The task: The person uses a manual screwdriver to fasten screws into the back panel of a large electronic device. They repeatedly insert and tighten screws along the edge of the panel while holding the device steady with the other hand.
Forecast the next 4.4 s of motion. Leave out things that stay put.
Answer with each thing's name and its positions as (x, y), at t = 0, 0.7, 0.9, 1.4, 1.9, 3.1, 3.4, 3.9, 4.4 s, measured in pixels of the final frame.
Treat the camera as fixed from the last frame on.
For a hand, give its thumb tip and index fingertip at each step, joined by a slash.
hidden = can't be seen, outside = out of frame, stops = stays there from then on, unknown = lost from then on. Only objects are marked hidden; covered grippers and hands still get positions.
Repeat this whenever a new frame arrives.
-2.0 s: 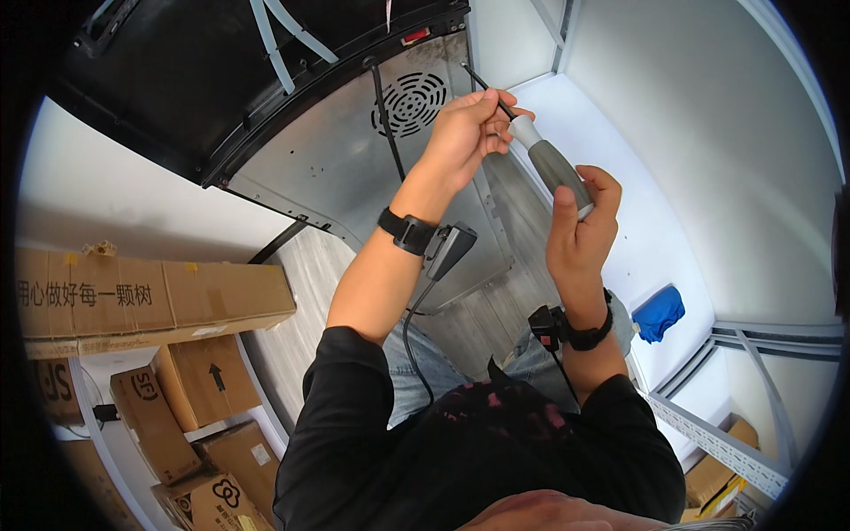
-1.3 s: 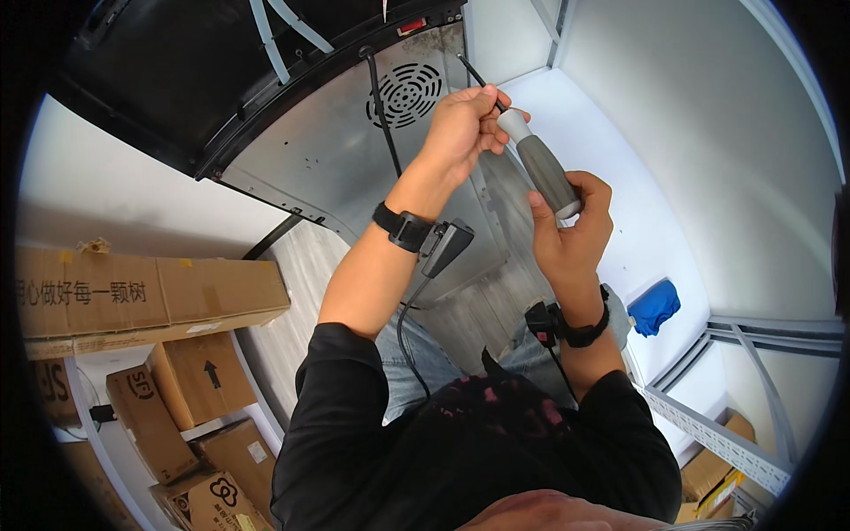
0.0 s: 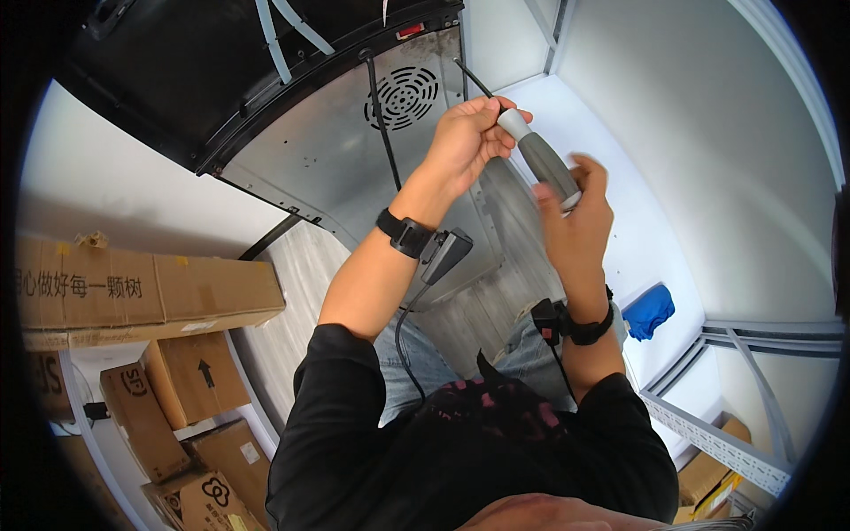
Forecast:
grey-handled screwdriver: (519, 130) (524, 127) (519, 130) (518, 126) (518, 127) (511, 140) (470, 181) (325, 254) (318, 250)
left hand: (493, 96)/(516, 108) (494, 93)/(512, 102) (492, 91)/(512, 101) (489, 91)/(510, 102) (490, 94)/(513, 103) (492, 104)/(510, 111) (414, 122)/(451, 122) (275, 200)/(294, 181) (272, 193)/(286, 172)
right hand: (542, 174)/(570, 168) (545, 178)/(574, 169) (538, 179)/(567, 171) (538, 178)/(567, 175) (535, 175)/(561, 178) (533, 173)/(537, 175) (499, 230)/(512, 203) (353, 302)/(358, 268) (341, 292)/(350, 266)

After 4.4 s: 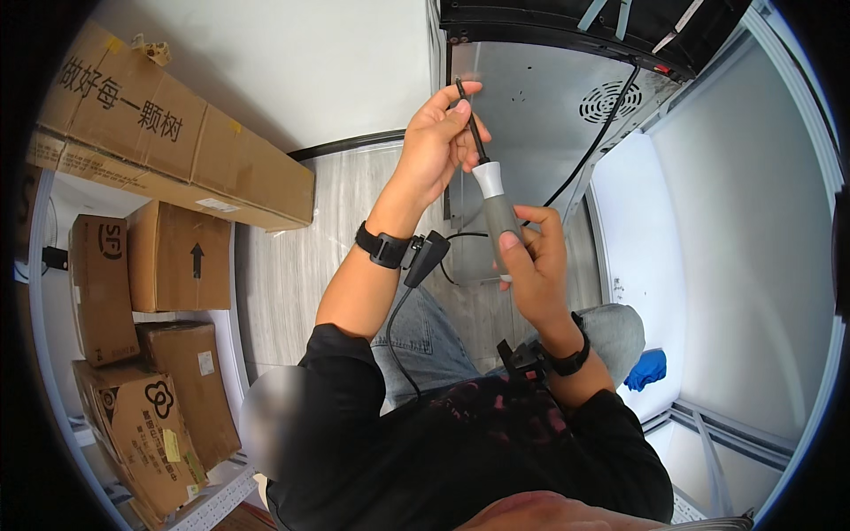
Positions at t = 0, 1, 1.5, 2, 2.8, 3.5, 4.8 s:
grey-handled screwdriver: (490, 182) (481, 184) (474, 176) (484, 173) (500, 171) (696, 235) (638, 290)
left hand: (464, 99)/(483, 89) (466, 108)/(484, 105) (466, 95)/(475, 95) (468, 90)/(477, 94) (455, 95)/(475, 84) (542, 175)/(556, 172) (610, 277)/(609, 273)
right hand: (503, 235)/(513, 214) (500, 216)/(477, 204) (483, 223)/(477, 199) (489, 226)/(478, 202) (540, 216)/(499, 202) (704, 290)/(689, 245) (624, 296)/(628, 298)

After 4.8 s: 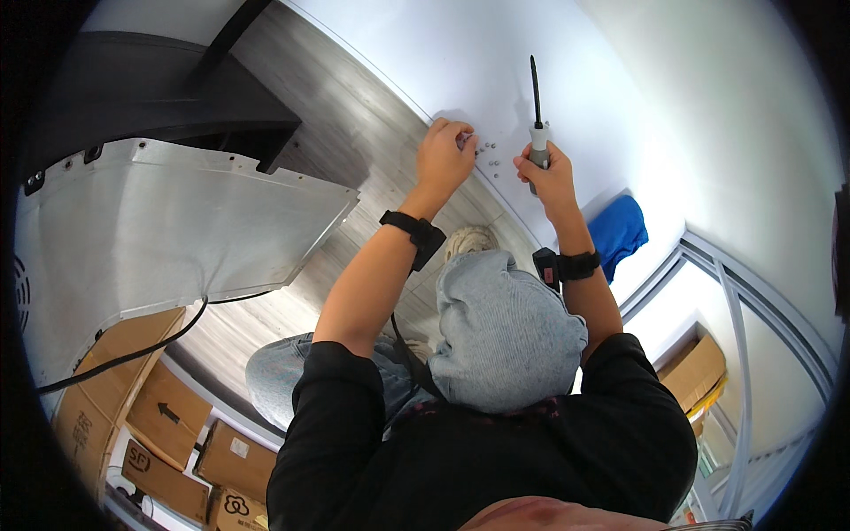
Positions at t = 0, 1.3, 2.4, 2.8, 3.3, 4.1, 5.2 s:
grey-handled screwdriver: (539, 135) (394, 130) (146, 359) (173, 344) (172, 368) (160, 377) (160, 375)
small silver screw: (467, 137) (275, 143) (97, 395) (113, 334) (104, 316) (92, 348) (95, 342)
left hand: (474, 139)/(470, 132) (262, 147)/(275, 141) (95, 405)/(94, 388) (111, 340)/(113, 330) (106, 325)/(105, 312) (110, 338)/(114, 319) (117, 344)/(131, 344)
right hand: (516, 159)/(525, 157) (414, 140)/(404, 120) (173, 376)/(151, 347) (204, 369)/(186, 343) (195, 393)/(189, 369) (172, 402)/(170, 389) (180, 408)/(186, 380)

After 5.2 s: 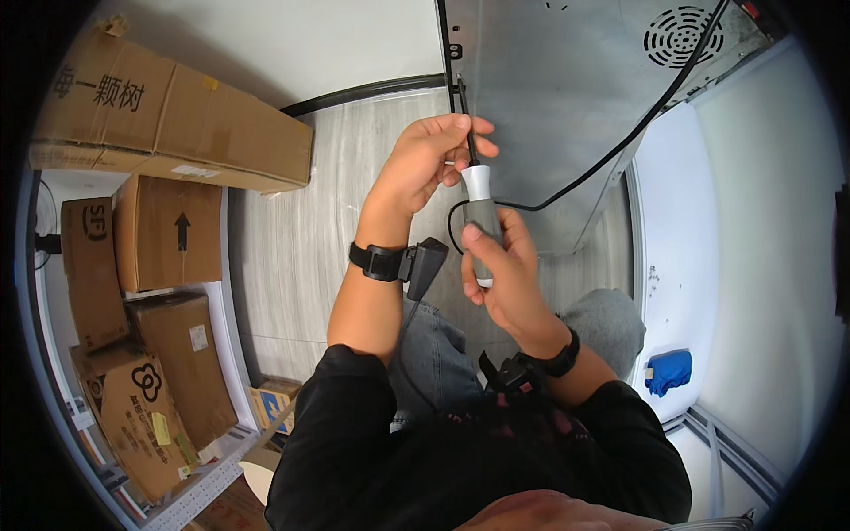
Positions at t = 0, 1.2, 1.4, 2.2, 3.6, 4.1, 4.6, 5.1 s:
grey-handled screwdriver: (478, 186) (470, 181) (477, 182) (477, 179) (476, 171) (480, 174) (477, 174) (489, 170)
left hand: (469, 115)/(481, 135) (465, 144)/(488, 150) (471, 147)/(487, 146) (472, 156)/(497, 144) (460, 155)/(489, 132) (471, 156)/(495, 139) (473, 146)/(495, 141) (488, 160)/(497, 158)
right hand: (467, 229)/(473, 220) (478, 214)/(457, 224) (480, 213)/(465, 219) (493, 205)/(466, 214) (501, 207)/(465, 210) (470, 227)/(472, 222) (480, 237)/(501, 208) (480, 231)/(508, 208)

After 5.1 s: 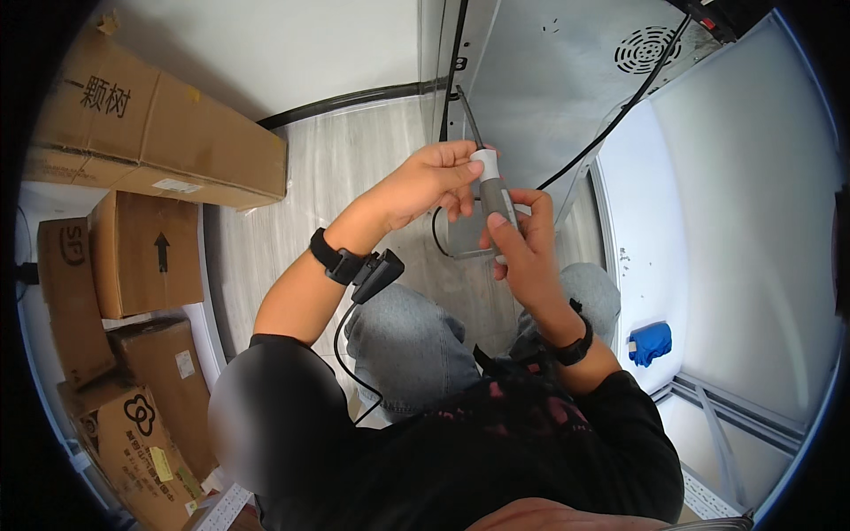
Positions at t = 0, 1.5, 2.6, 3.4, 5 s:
grey-handled screwdriver: (486, 167) (481, 169) (666, 259) (622, 255) (516, 212)
small silver screw: hidden hidden hidden (597, 257) (456, 120)
left hand: (487, 158)/(490, 157) (485, 153)/(489, 157) (643, 247)/(637, 238) (598, 258)/(594, 255) (450, 107)/(464, 105)
right hand: (485, 220)/(503, 200) (496, 223)/(509, 194) (656, 276)/(660, 274) (622, 266)/(629, 259) (519, 242)/(533, 221)

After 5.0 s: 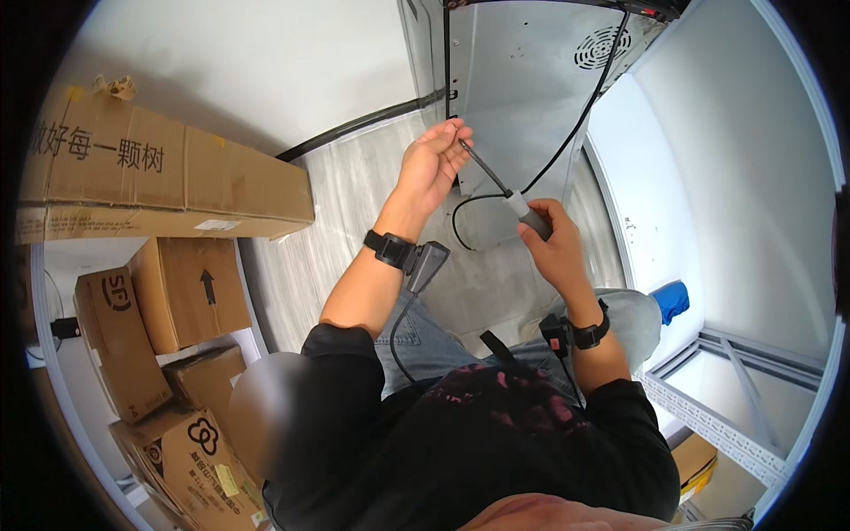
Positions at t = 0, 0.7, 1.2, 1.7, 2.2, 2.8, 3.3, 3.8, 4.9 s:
grey-handled screwdriver: (518, 203) (515, 198) (499, 190) (491, 172) (489, 170) (490, 167) (489, 166) (493, 162) (483, 166)
small silver screw: (458, 137) (455, 128) (458, 107) (455, 81) stops
left hand: (451, 127)/(462, 123) (445, 123)/(457, 122) (450, 104)/(465, 107) (450, 87)/(465, 87) (450, 85)/(465, 87) (458, 92)/(476, 99) (471, 108)/(481, 124) (475, 111)/(486, 123) (472, 120)/(485, 133)
right hand: (524, 227)/(534, 208) (521, 224)/(533, 204) (501, 216)/(516, 200) (495, 194)/(504, 186) (493, 189)/(500, 184) (485, 217)/(511, 183) (489, 216)/(518, 185) (492, 217)/(527, 188) (480, 214)/(510, 192)

